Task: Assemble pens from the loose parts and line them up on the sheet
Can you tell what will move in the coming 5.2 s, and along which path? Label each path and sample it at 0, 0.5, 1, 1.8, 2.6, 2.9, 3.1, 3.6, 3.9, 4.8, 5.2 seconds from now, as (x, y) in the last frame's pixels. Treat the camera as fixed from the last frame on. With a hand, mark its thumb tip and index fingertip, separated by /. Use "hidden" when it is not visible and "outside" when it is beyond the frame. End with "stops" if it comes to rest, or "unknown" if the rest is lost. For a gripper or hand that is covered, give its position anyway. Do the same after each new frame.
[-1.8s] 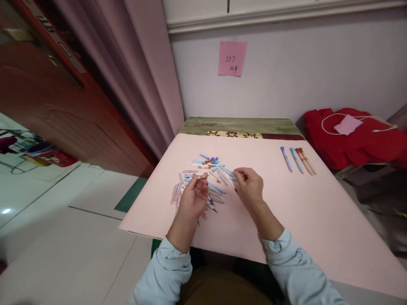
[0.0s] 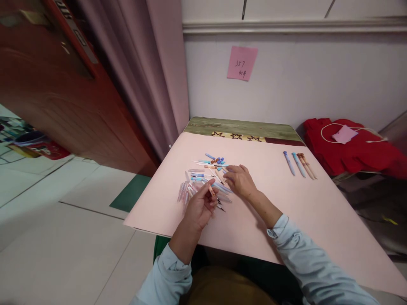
peach pen top section with brown end: (211, 190) (212, 190) (212, 189) (223, 175) (222, 179) (225, 181) (222, 180) (207, 174) (222, 181) (213, 183) (213, 183)
peach pen barrel: hidden hidden hidden hidden hidden hidden hidden hidden hidden (226, 172) (239, 178)
left hand: (211, 183)/(215, 179) (212, 184)/(216, 180) (211, 182)/(215, 179) (218, 172)/(221, 169) (223, 174)/(221, 174) (225, 176)/(227, 177) (222, 175)/(223, 177) (206, 173)/(210, 172) (218, 179)/(221, 179) (213, 184)/(212, 181) (211, 183)/(210, 181)
right hand: (228, 179)/(224, 178) (227, 180)/(223, 179) (229, 180)/(226, 180) (234, 179)/(236, 180) (231, 182)/(233, 183) (231, 181)/(236, 184) (244, 171)/(244, 176) (250, 172)/(247, 175) (235, 177)/(234, 176) (232, 179)/(231, 176) (249, 182)/(247, 181)

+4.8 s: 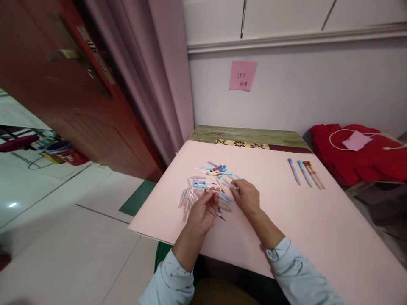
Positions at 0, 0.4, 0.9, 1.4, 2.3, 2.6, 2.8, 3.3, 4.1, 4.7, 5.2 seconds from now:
peach pen top section with brown end: (213, 191) (213, 191) (208, 192) (208, 197) (218, 196) (223, 199) (219, 200) (210, 194) (213, 198) (214, 193) (217, 193)
peach pen barrel: (228, 180) (239, 187) (256, 201) (252, 198) (254, 195) (244, 205) (241, 205) (241, 207) (236, 205) (239, 204) (232, 204)
white pen refill: hidden hidden (242, 189) (242, 188) (243, 186) (229, 198) (225, 198) (221, 195) (225, 199) hidden hidden
left hand: (213, 192)/(212, 189) (211, 191)/(210, 189) (206, 192)/(206, 191) (207, 196)/(208, 194) (219, 197)/(217, 195) (227, 197)/(225, 197) (225, 198)/(222, 199) (213, 189)/(211, 192) (220, 197)/(216, 197) (217, 195)/(214, 192) (218, 194)/(218, 192)
right hand: (234, 187)/(232, 184) (249, 191)/(247, 190) (264, 207)/(261, 203) (251, 196)/(251, 198) (254, 196)/(255, 198) (243, 204)/(244, 206) (239, 206)/(239, 206) (241, 212)/(235, 207) (236, 211)/(235, 202) (243, 209)/(241, 207) (237, 207)/(235, 201)

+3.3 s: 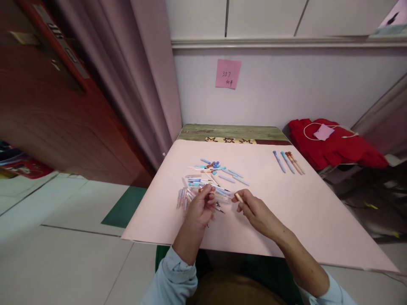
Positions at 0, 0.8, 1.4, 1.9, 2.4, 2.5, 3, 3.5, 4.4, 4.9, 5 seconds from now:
peach pen top section with brown end: (209, 190) (213, 193) (213, 188) (216, 188) (205, 178) (205, 177) (213, 173) stops
peach pen barrel: (240, 198) (235, 197) (238, 195) (232, 196) (221, 181) (222, 179) (235, 174) (233, 177) (229, 178) stops
left hand: (212, 185)/(209, 188) (220, 191)/(215, 192) (216, 190)/(214, 188) (218, 188)/(217, 187) (210, 177)/(207, 178) (210, 176)/(206, 177) (219, 173)/(215, 172) (217, 173)/(215, 174) stops
right hand: (241, 203)/(234, 199) (236, 202)/(233, 194) (243, 199)/(239, 198) (237, 198)/(235, 193) (226, 182)/(226, 182) (227, 180)/(227, 179) (235, 176)/(236, 174) (233, 179)/(234, 178) (231, 180)/(230, 178) (233, 179)/(231, 188) (230, 182)/(229, 182)

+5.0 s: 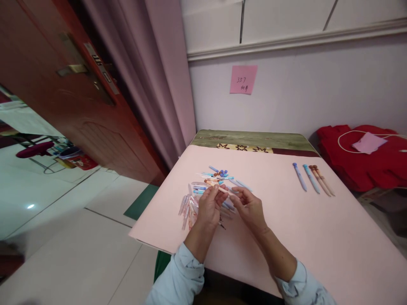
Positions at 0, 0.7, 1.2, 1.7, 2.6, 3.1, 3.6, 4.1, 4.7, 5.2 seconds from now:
peach pen top section with brown end: (214, 184) (216, 184) (217, 185) (217, 184) (234, 174) (232, 173) (227, 184) (221, 184) (219, 185) (218, 187)
peach pen barrel: (230, 194) (228, 196) (227, 197) (227, 196) (238, 188) (238, 186) (238, 191) (233, 191) (232, 192) (228, 197)
small brown pen topper: hidden hidden hidden hidden hidden (216, 170) (210, 178) (211, 177) (214, 179) (214, 181)
left hand: (219, 184)/(220, 186) (221, 186)/(223, 189) (222, 187)/(224, 190) (223, 187)/(225, 191) (209, 168)/(210, 169) (217, 170)/(217, 172) (211, 178)/(212, 175) (212, 179)/(212, 174) (216, 181)/(215, 176) (216, 181)/(213, 178)
right hand: (232, 196)/(233, 196) (229, 199)/(229, 201) (230, 198)/(228, 209) (229, 200)/(229, 203) (239, 188)/(236, 191) (239, 187)/(236, 189) (239, 192)/(236, 189) (238, 194)/(234, 191) (237, 195)/(233, 191) (229, 199)/(230, 200)

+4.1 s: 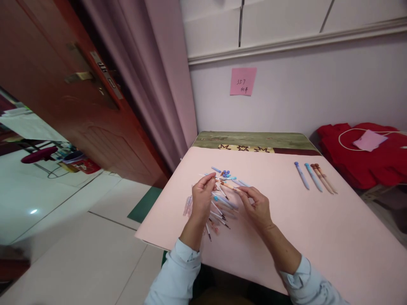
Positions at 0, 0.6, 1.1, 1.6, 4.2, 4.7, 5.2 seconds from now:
peach pen top section with brown end: (225, 184) (223, 185) (222, 187) (223, 188) (318, 167) (317, 166) (320, 169)
peach pen barrel: (237, 191) (235, 192) (232, 196) (232, 198) (324, 180) (324, 179) (330, 182)
small brown pen topper: (214, 177) (217, 179) (218, 181) (220, 182) (316, 163) (315, 162) (319, 165)
right hand: (241, 193)/(237, 190) (240, 194)/(236, 190) (233, 198)/(234, 199) (231, 198)/(231, 199) (328, 179)/(328, 182) (328, 180)/(327, 180) (343, 172)/(340, 173)

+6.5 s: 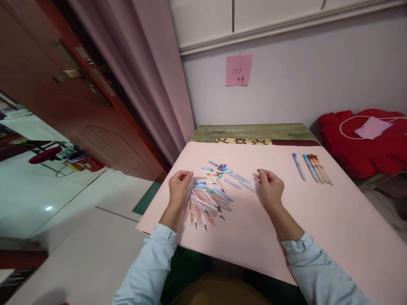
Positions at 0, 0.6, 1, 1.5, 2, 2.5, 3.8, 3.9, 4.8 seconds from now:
peach pen barrel: (214, 175) (219, 173) (219, 174) (236, 174) (244, 170) (242, 173) (236, 180) (236, 180) (234, 185)
white pen refill: hidden hidden hidden hidden (205, 170) (200, 166) (224, 168) (226, 170) (231, 177)
left hand: (193, 174)/(192, 175) (222, 179)/(219, 182) (221, 180)/(218, 181) (227, 168)/(226, 172) (196, 171)/(200, 170) (194, 171)/(194, 172) (219, 158)/(218, 158) (222, 157)/(221, 159) (234, 169)/(234, 173)
right hand: (261, 171)/(258, 171) (258, 171)/(255, 172) (256, 172)/(252, 173) (242, 181)/(241, 179) (245, 176)/(245, 173) (245, 177)/(243, 174) (238, 185)/(236, 181) (237, 185)/(235, 182) (235, 189)/(234, 186)

